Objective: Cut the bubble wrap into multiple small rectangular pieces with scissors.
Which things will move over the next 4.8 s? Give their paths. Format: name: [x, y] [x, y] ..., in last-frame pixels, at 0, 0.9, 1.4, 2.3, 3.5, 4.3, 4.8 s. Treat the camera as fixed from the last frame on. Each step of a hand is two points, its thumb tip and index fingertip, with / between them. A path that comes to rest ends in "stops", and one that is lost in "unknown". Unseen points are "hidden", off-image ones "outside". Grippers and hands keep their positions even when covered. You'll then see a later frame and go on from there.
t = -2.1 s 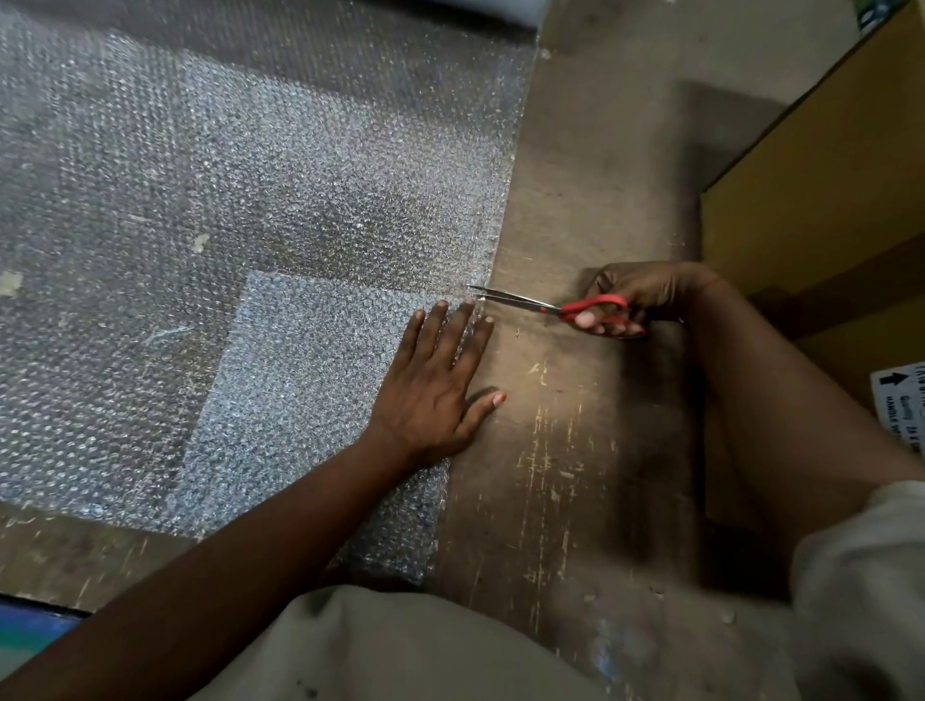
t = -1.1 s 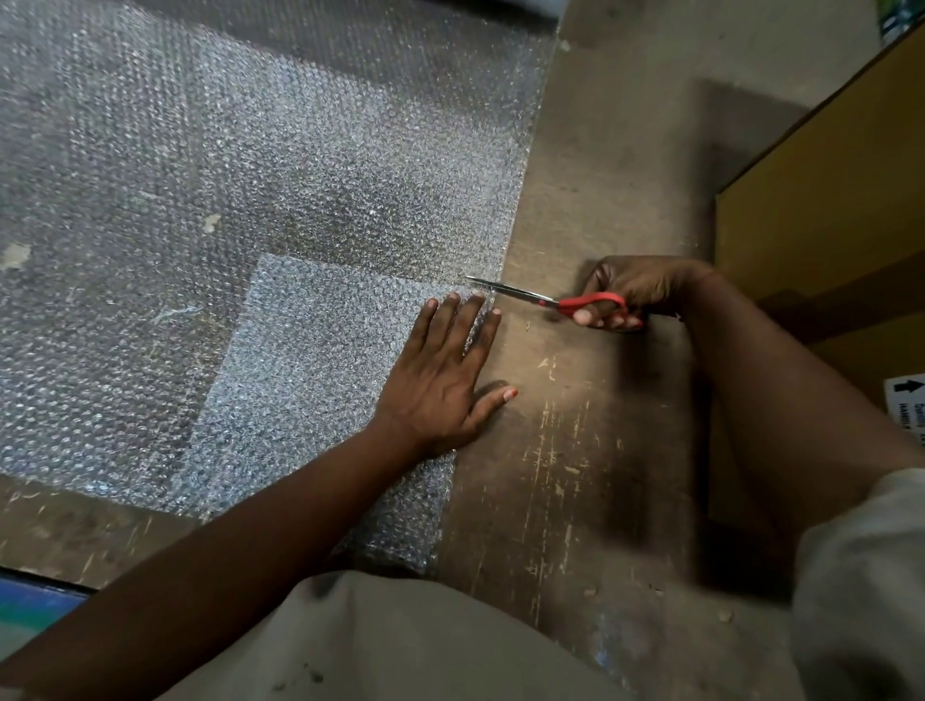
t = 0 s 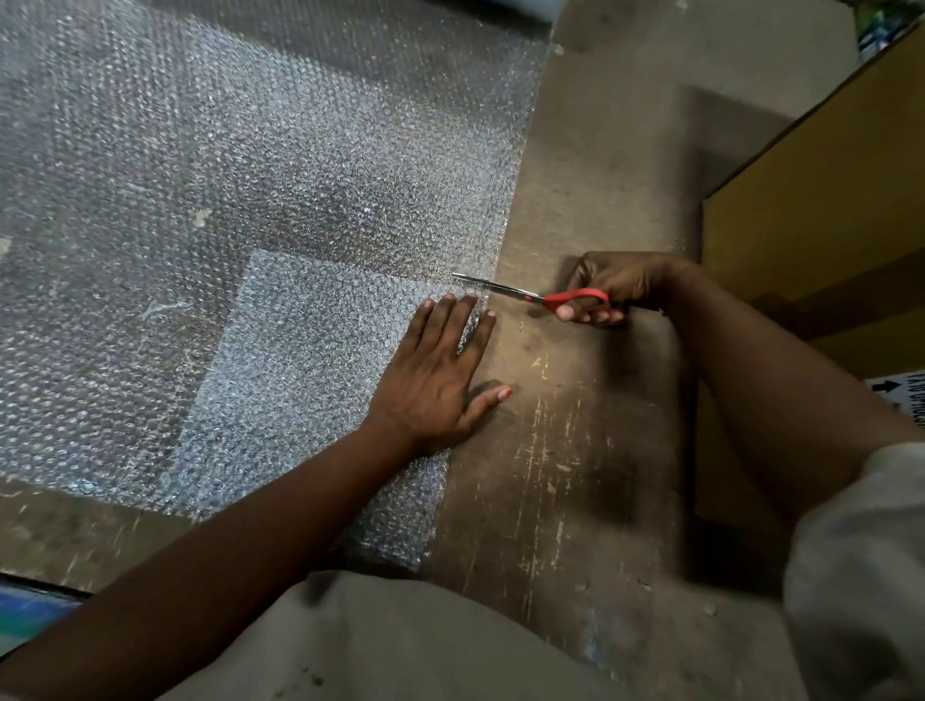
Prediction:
red-handled scissors: [542, 299] [529, 295] [522, 291] [511, 288] [489, 282] [473, 277] [458, 273]
right hand: [553, 324]/[582, 321] [537, 315]/[569, 315] [527, 312]/[565, 308] [514, 305]/[554, 307] [489, 302]/[519, 306] [478, 298]/[516, 294] [458, 295]/[498, 291]

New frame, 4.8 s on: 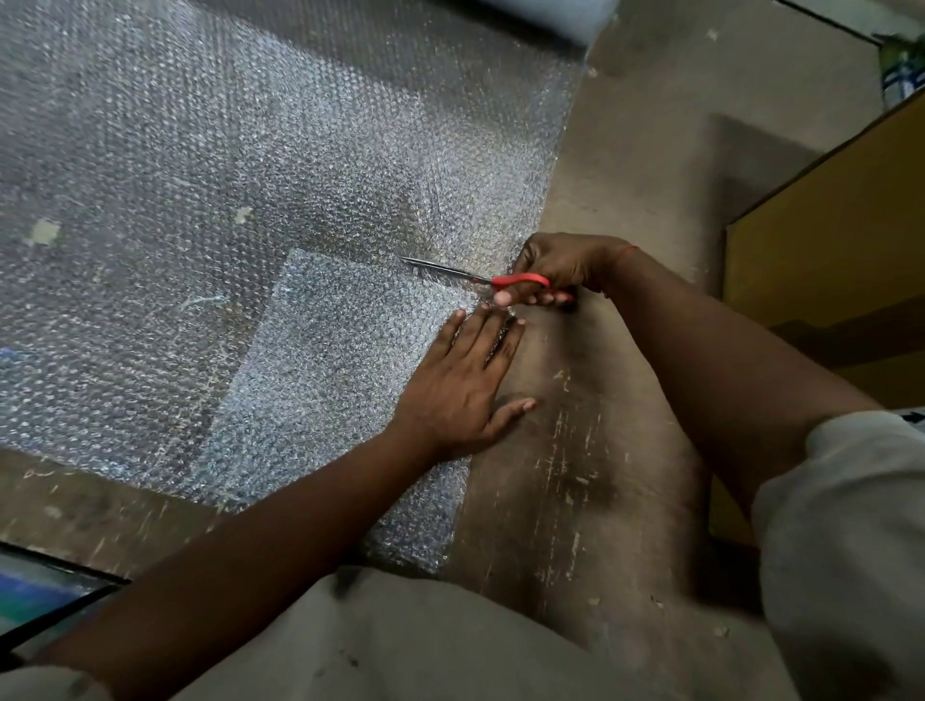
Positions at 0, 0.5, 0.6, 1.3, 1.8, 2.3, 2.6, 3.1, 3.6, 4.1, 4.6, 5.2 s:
red-handled scissors: [490, 282] [477, 277] [476, 278] [473, 274] [461, 271] [448, 265] [443, 263] [430, 257] [417, 252] [406, 246] [392, 241] [371, 234]
left hand: [531, 395]/[510, 319] [532, 392]/[509, 316] [531, 389]/[508, 313] [475, 382]/[433, 296] stops
right hand: [490, 303]/[527, 302] [476, 300]/[511, 302] [477, 297]/[513, 298] [471, 287]/[509, 290] [459, 283]/[499, 287] [446, 279]/[488, 281] [442, 284]/[482, 278] [424, 271]/[468, 271] [411, 266]/[456, 269] [401, 262]/[445, 263] [386, 258]/[433, 258] [363, 250]/[412, 253]

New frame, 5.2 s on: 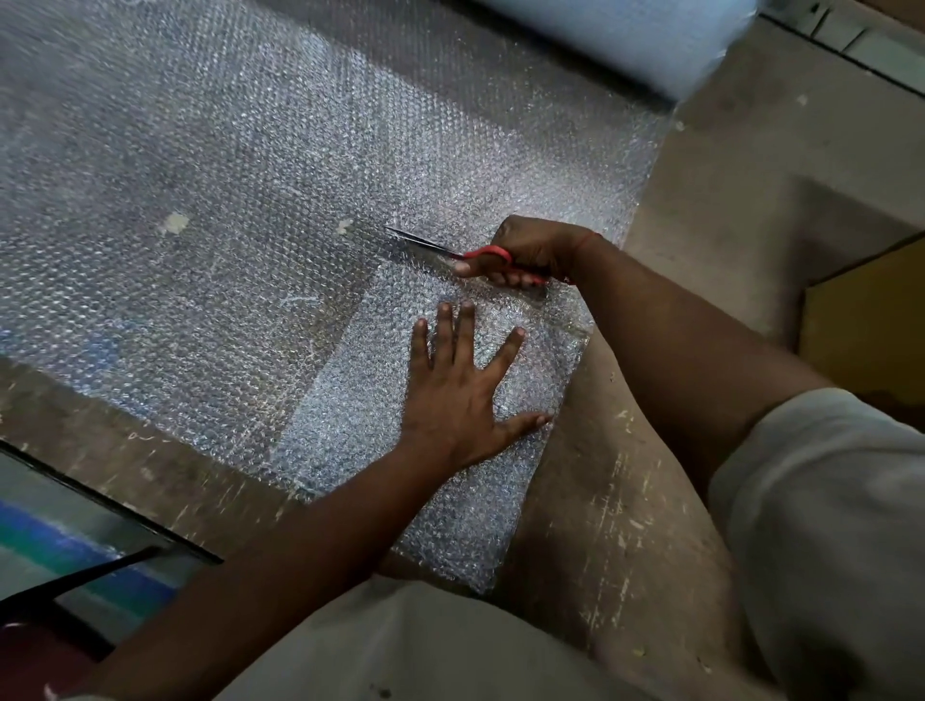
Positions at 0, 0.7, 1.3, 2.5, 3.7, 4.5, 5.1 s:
red-handled scissors: [462, 257] [441, 248] [431, 242] [420, 235] [384, 219] [361, 207] [340, 197]
left hand: [545, 409]/[516, 322] [545, 408]/[515, 320] [548, 408]/[519, 317] [453, 335]/[399, 254] stops
right hand: [453, 271]/[497, 278] [432, 260]/[477, 268] [420, 255]/[463, 261] [412, 247]/[457, 254] [378, 234]/[421, 237] [359, 224]/[402, 222] [334, 214]/[380, 213]

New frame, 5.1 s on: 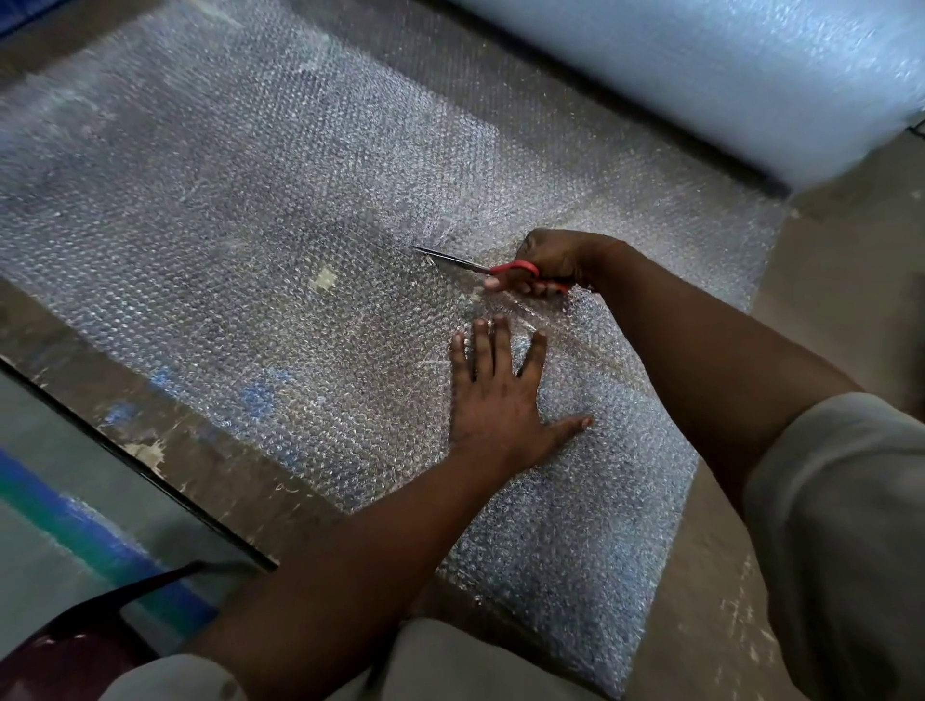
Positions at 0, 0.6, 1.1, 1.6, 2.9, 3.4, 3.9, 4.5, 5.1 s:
red-handled scissors: [490, 270] [472, 265] [454, 256] [436, 247] [425, 244] [403, 231] [386, 225] [366, 212] [347, 201]
left hand: [593, 410]/[535, 326] [589, 410]/[536, 329] [589, 413]/[535, 328] [586, 416]/[533, 332] [421, 321]/[381, 244] stops
right hand: [483, 286]/[525, 288] [464, 279]/[506, 283] [440, 264]/[485, 276] [418, 255]/[464, 266] [417, 252]/[457, 266] [398, 241]/[437, 253] [382, 237]/[421, 245] [362, 226]/[400, 232] [339, 213]/[382, 219]

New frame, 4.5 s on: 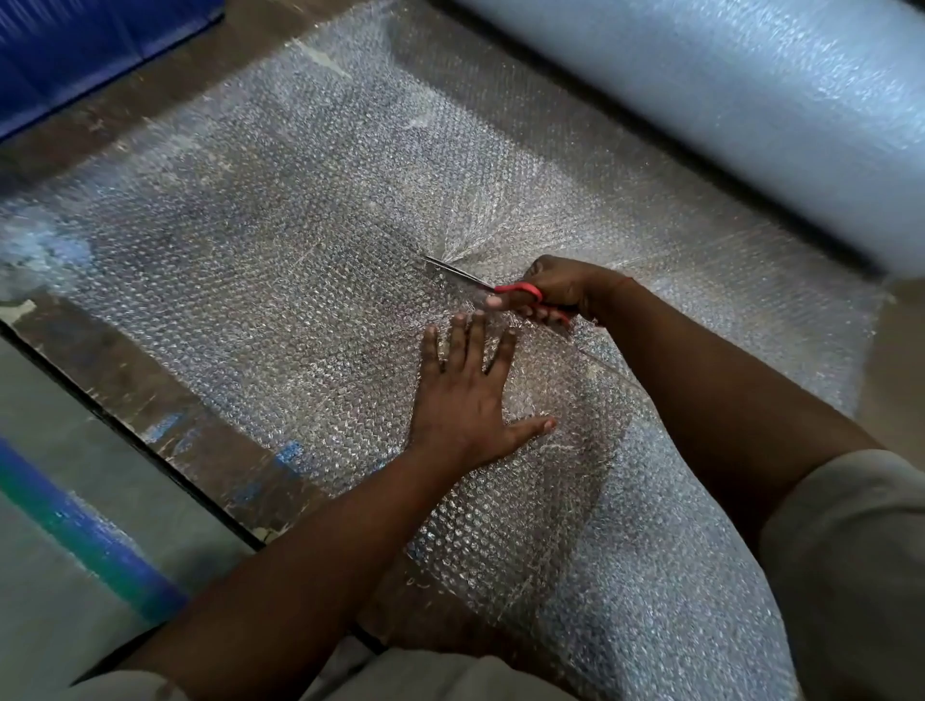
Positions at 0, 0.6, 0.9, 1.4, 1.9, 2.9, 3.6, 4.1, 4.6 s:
red-handled scissors: [496, 290] [478, 278] [466, 271] [458, 268] [458, 270] [454, 272] [449, 268] [437, 257] [422, 249]
left hand: [554, 413]/[505, 323] [552, 411]/[504, 324] [553, 412]/[506, 325] [550, 404]/[502, 314] [436, 340]/[387, 261] [436, 337]/[386, 263] [432, 331]/[391, 259] stops
right hand: [490, 303]/[528, 313] [469, 290]/[510, 298] [455, 280]/[499, 291] [445, 278]/[488, 287] [446, 280]/[486, 294] [443, 283]/[485, 293] [438, 279]/[482, 295] [422, 264]/[470, 283] [411, 257]/[457, 277]

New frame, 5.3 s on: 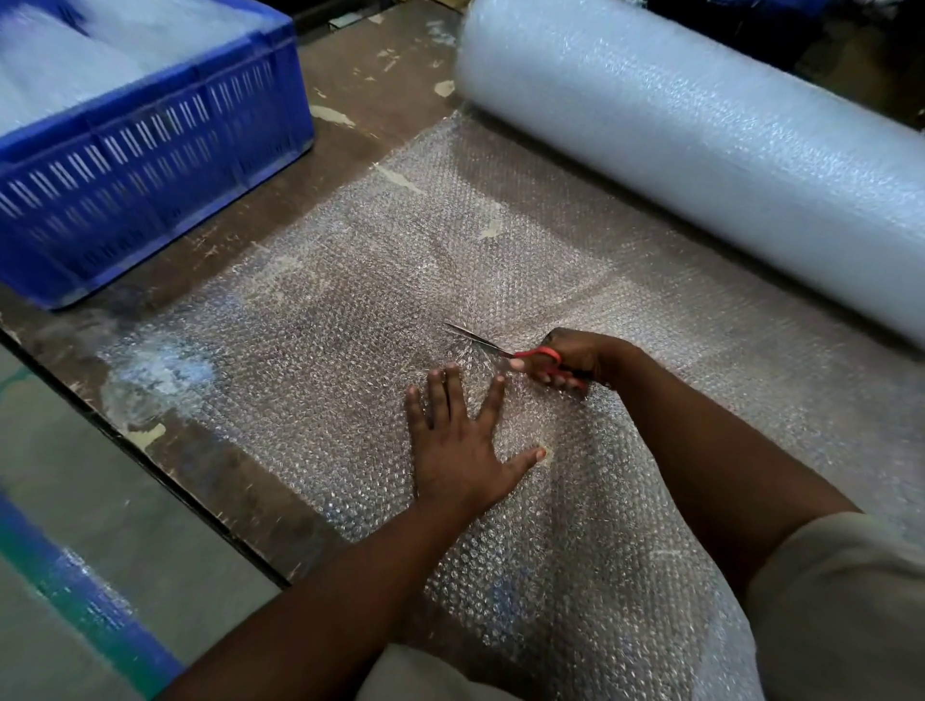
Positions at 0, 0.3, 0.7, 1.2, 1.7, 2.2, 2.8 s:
red-handled scissors: [515, 357] [510, 357] [501, 350] [493, 344] [484, 339] [470, 333] [455, 327]
right hand: [507, 366]/[543, 379] [506, 366]/[542, 378] [493, 359]/[533, 368] [484, 353]/[524, 363] [475, 351]/[512, 358] [465, 346]/[503, 348] [450, 338]/[486, 342]

